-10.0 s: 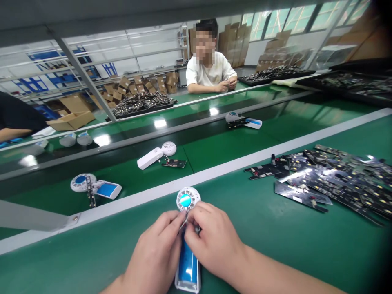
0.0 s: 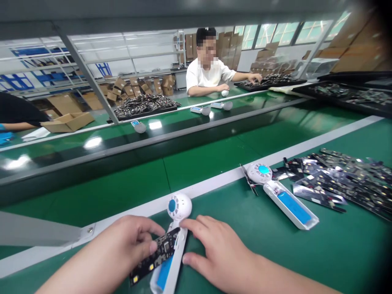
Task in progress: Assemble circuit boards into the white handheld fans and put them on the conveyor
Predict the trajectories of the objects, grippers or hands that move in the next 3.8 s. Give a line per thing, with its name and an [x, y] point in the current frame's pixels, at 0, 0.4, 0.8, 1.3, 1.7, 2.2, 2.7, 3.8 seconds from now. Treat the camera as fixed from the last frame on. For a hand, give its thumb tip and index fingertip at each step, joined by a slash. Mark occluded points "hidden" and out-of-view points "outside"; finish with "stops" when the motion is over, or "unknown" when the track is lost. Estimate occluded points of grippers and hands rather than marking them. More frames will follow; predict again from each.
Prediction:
white handheld fan with blue battery and circuit board: [172, 243] [188, 244] [204, 235] [191, 236] [213, 241] [208, 233] [199, 219] [153, 220]
left hand: [160, 244]/[166, 248] [166, 224]/[167, 218] [184, 239]/[190, 226] [189, 206]/[187, 202] [189, 257]/[189, 238] [201, 227]/[199, 229] [197, 225]/[204, 231] [208, 247]/[208, 259]
right hand: [186, 261]/[180, 227] [191, 253]/[189, 212] [201, 265]/[200, 211] [198, 269]/[191, 216] [228, 254]/[203, 247] [236, 242]/[210, 238] [218, 245]/[209, 228] [220, 253]/[206, 229]

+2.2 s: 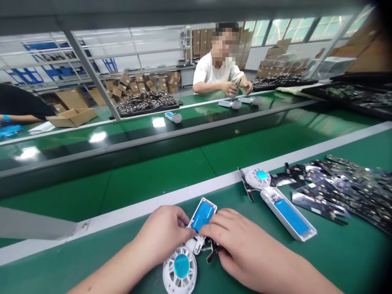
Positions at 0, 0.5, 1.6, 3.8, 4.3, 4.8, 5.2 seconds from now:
white handheld fan with blue battery and circuit board: [191, 243] [182, 229] [133, 227] [121, 182] stops
white handheld fan with blue battery and circuit board: [279, 202] [279, 202] [279, 202] [270, 193] [268, 192] [237, 223] [256, 282]
left hand: [192, 232]/[190, 233] [187, 230]/[193, 236] [197, 252]/[195, 265] [188, 174]/[181, 166] [207, 183]/[204, 178] [222, 199]/[220, 190] [242, 278]/[265, 270]
right hand: [226, 250]/[200, 244] [207, 251]/[198, 233] [208, 260]/[195, 235] [250, 198]/[251, 194] [244, 187]/[244, 183] [254, 273]/[251, 270] outside

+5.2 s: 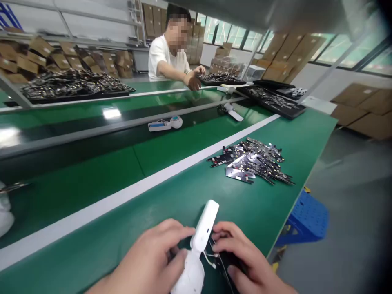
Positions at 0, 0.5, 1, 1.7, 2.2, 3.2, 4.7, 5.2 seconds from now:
white handheld fan with blue battery and circuit board: [198, 247] [199, 256] [178, 245] [174, 243] [173, 245] [176, 250] [148, 213] outside
white handheld fan with blue battery and circuit board: [165, 124] [165, 124] [165, 124] [165, 124] [165, 124] [165, 124] [165, 124] outside
left hand: [182, 250]/[200, 235] outside/[206, 291] [175, 239]/[181, 255] [182, 256]/[180, 273] [183, 264]/[181, 282] [180, 270]/[169, 289] [155, 194]/[158, 201] [62, 153]/[62, 145]
right hand: [228, 262]/[214, 252] [219, 287]/[201, 260] [206, 260]/[194, 230] [194, 270]/[187, 238] [185, 277]/[171, 245] [191, 278]/[174, 250] unknown

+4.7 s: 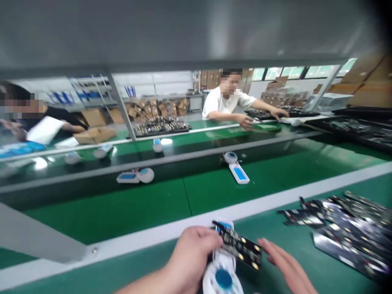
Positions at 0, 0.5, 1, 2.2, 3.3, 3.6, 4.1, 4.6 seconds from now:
white handheld fan with blue battery and circuit board: [223, 260] [126, 191] stops
white handheld fan with blue battery and circuit board: [135, 176] [118, 178] [211, 268] [212, 264] outside outside outside outside
left hand: [224, 236]/[225, 246] [159, 176]/[158, 169] [198, 215]/[191, 227] outside/[199, 271] outside outside outside outside

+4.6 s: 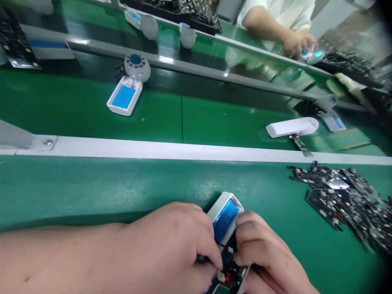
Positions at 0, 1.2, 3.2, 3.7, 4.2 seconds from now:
white handheld fan with blue battery and circuit board: [216, 243] [218, 251] [86, 78] stops
white handheld fan with blue battery and circuit board: [129, 84] [129, 84] hidden outside [109, 253]
right hand: [237, 279]/[235, 268] [232, 282]/[226, 252] unknown

